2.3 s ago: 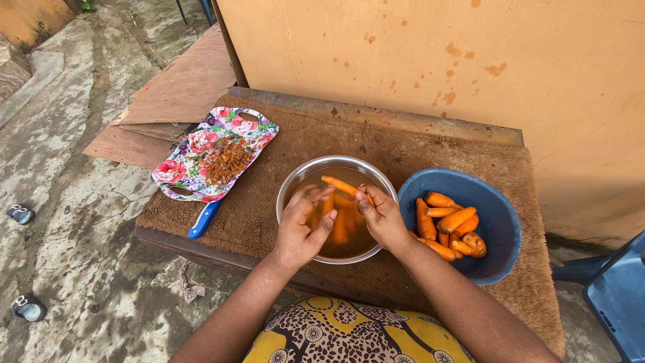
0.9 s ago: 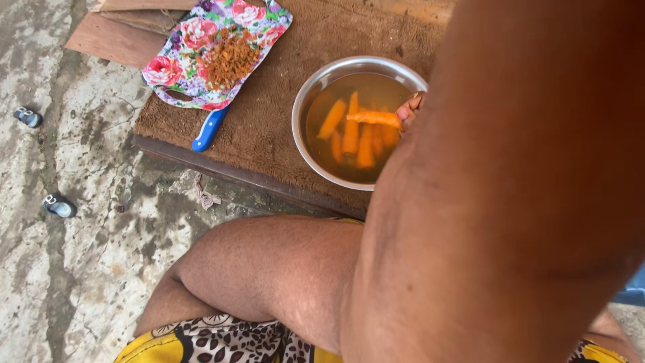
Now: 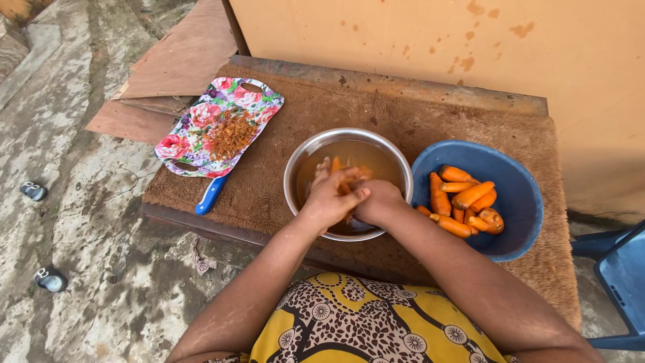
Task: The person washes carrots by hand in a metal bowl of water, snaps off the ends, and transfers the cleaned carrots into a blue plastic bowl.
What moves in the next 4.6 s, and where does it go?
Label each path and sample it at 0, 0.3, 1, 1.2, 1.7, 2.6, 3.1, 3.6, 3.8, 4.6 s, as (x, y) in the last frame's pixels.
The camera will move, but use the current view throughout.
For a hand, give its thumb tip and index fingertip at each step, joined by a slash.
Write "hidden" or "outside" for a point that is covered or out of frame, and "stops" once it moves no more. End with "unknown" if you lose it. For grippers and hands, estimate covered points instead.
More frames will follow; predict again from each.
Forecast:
slender orange carrot: (348, 186) (341, 179) (331, 178) (335, 177) (347, 168) hidden hidden hidden hidden hidden
tapered orange carrot: hidden hidden hidden hidden hidden (449, 210) (394, 183) (352, 161) (337, 173) (335, 173)
left hand: (365, 195)/(352, 170) (354, 185)/(347, 167) (324, 168)/(323, 171) (328, 171)/(328, 173) (342, 176)/(341, 163) (332, 167)/(331, 156) (327, 174)/(326, 163) (337, 176)/(321, 151) (347, 176)/(351, 168) (341, 175)/(345, 169)
right hand: (351, 199)/(349, 195) (350, 191)/(347, 179) (339, 196)/(344, 181) (346, 191)/(352, 181) (383, 200)/(382, 187) (437, 214)/(441, 204) (338, 215)/(331, 192) (351, 180)/(357, 170) (347, 186)/(344, 180) (342, 194)/(334, 174)

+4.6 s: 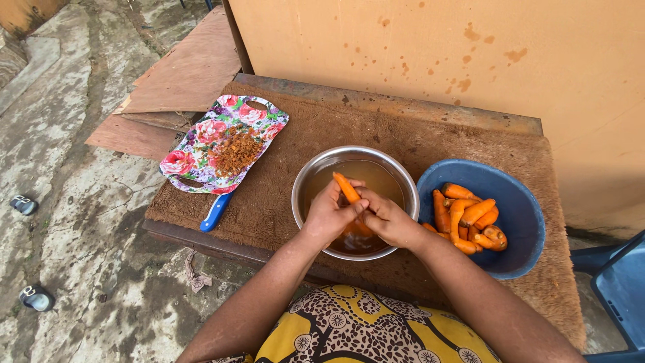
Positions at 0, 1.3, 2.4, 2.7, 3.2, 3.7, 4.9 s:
tapered orange carrot: (349, 191) (356, 188) (380, 197) (378, 207) (357, 208) (359, 212) (355, 192)
left hand: (355, 194)/(358, 187) (352, 191)/(357, 178) (377, 229)/(361, 195) (373, 227)/(365, 203) (349, 217)/(357, 199) (365, 225)/(358, 211) (347, 185)/(351, 179)
right hand: (356, 212)/(348, 192) (358, 205)/(354, 201) (385, 191)/(380, 187) (403, 173)/(385, 191) (373, 206)/(360, 193) (378, 223)/(370, 212) (361, 206)/(362, 191)

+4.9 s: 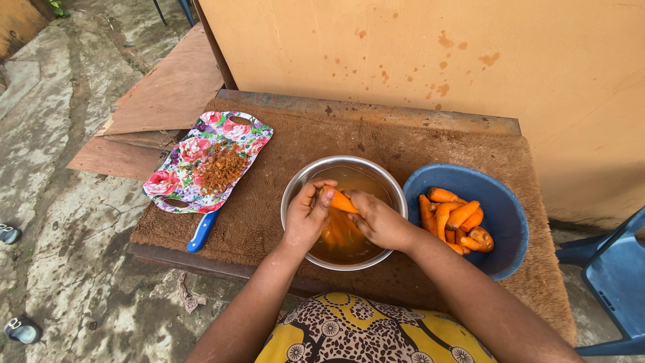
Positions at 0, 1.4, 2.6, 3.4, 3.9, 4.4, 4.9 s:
short orange carrot: hidden hidden (347, 200) (367, 203) (375, 200) (365, 206) (345, 202)
left hand: (332, 194)/(336, 188) (411, 215)/(402, 190) (342, 199)/(338, 192) (362, 228)/(348, 222) (359, 217)/(341, 217) (345, 209)/(337, 213) (329, 178)/(319, 166)
right hand: (347, 214)/(347, 199) (467, 230)/(464, 226) (354, 219)/(348, 195) (360, 202)/(365, 192) (384, 182)/(367, 190) (361, 196)/(357, 210) (347, 219)/(339, 192)

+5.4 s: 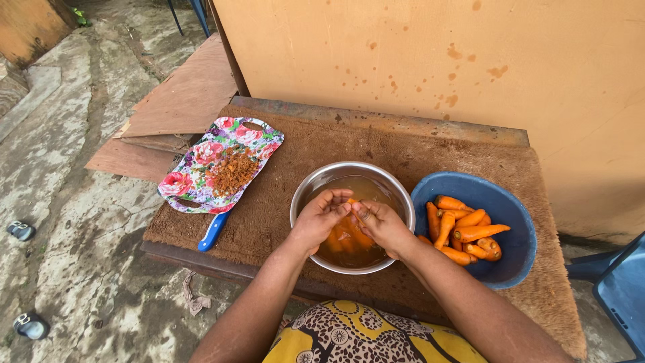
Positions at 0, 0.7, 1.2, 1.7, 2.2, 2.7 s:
short orange carrot: (352, 206) (360, 213) (330, 196) (351, 213) (354, 211) (395, 207)
left hand: (345, 205)/(349, 194) (353, 217)/(360, 202) (326, 190)/(332, 184) (352, 217)/(354, 204) (342, 197)/(340, 206) (337, 198)/(338, 204)
right hand: (356, 208)/(354, 221) (359, 205)/(347, 214) (355, 227)/(349, 212) (371, 213)/(358, 200) (352, 223)/(346, 204) (394, 221)/(387, 202)

